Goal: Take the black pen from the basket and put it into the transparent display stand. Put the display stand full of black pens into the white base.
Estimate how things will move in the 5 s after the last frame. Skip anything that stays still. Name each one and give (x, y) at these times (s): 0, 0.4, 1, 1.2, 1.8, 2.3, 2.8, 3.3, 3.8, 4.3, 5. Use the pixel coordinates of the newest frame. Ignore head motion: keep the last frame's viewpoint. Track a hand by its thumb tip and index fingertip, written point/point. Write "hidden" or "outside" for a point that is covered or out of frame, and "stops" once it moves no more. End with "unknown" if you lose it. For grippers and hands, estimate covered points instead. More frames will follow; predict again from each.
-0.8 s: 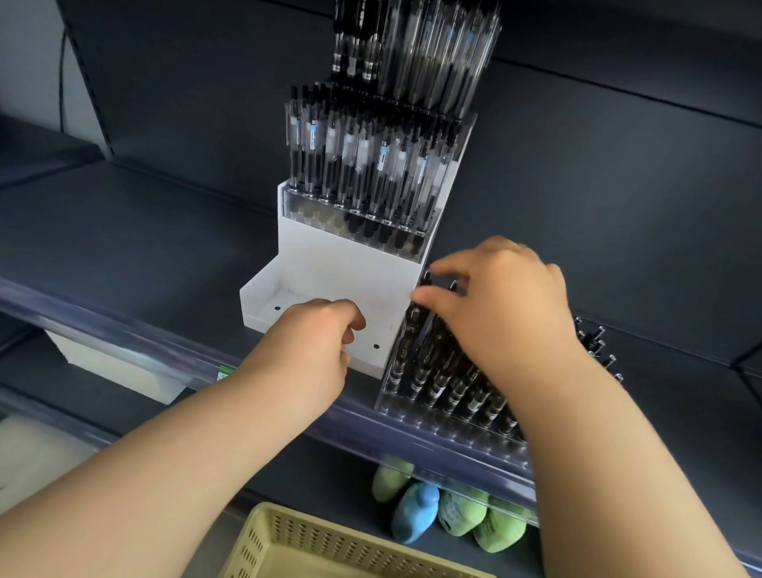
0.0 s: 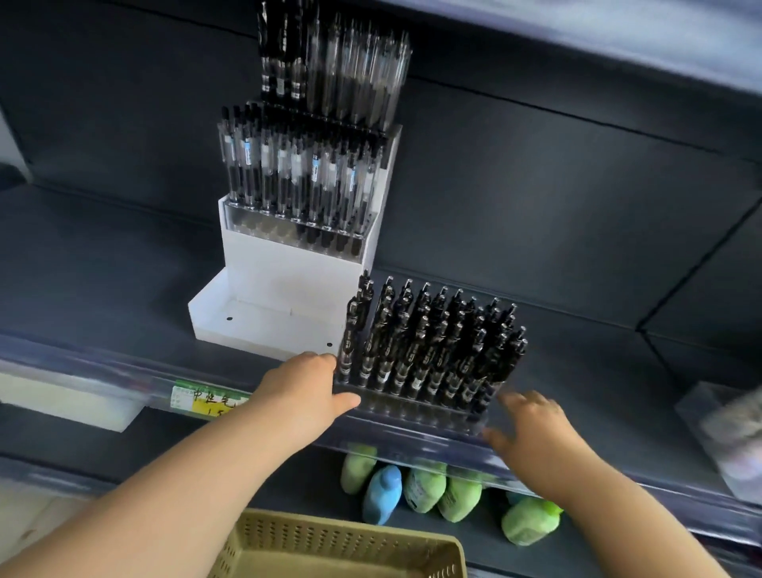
transparent display stand full of black pens: (426, 360) (426, 360) (426, 360) (426, 360) (426, 360) (434, 358) (457, 356) (457, 354) (455, 359) (463, 358) (404, 289)
left hand: (361, 394)/(334, 366) (335, 252)/(396, 247) (365, 274)/(385, 260) (368, 274)/(382, 268) (342, 352)/(333, 333) (371, 394)/(337, 380) (390, 380)/(371, 359) (396, 378)/(379, 356) (409, 388)/(373, 347) (415, 384)/(385, 344) (337, 320)/(309, 245)
right hand: (482, 422)/(494, 397) (484, 407)/(495, 384) (474, 407)/(485, 393) (476, 410)/(486, 390) (457, 423)/(488, 402) (449, 414)/(490, 385) (482, 411)/(512, 399) (495, 410)/(510, 385) (477, 413)/(510, 369) (483, 414)/(503, 377) (416, 356)/(439, 353)

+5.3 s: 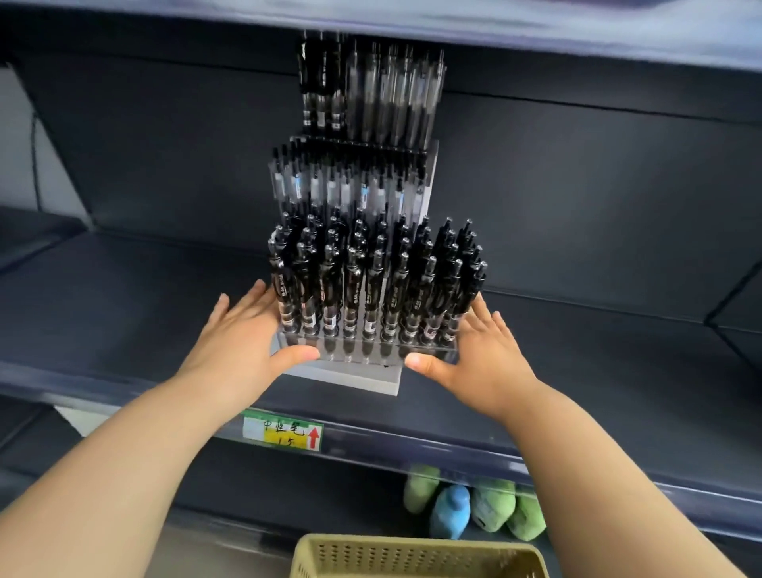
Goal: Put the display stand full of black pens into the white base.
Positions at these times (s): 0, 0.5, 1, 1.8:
transparent display stand full of black pens: (373, 300) (332, 297) (334, 304) (337, 314)
left hand: (321, 339)/(300, 270) (282, 336)/(272, 301) (284, 339)/(277, 317) (285, 341)/(276, 312)
right hand: (405, 357)/(440, 294) (356, 347)/(406, 296) (350, 358)/(405, 315) (353, 363)/(401, 322)

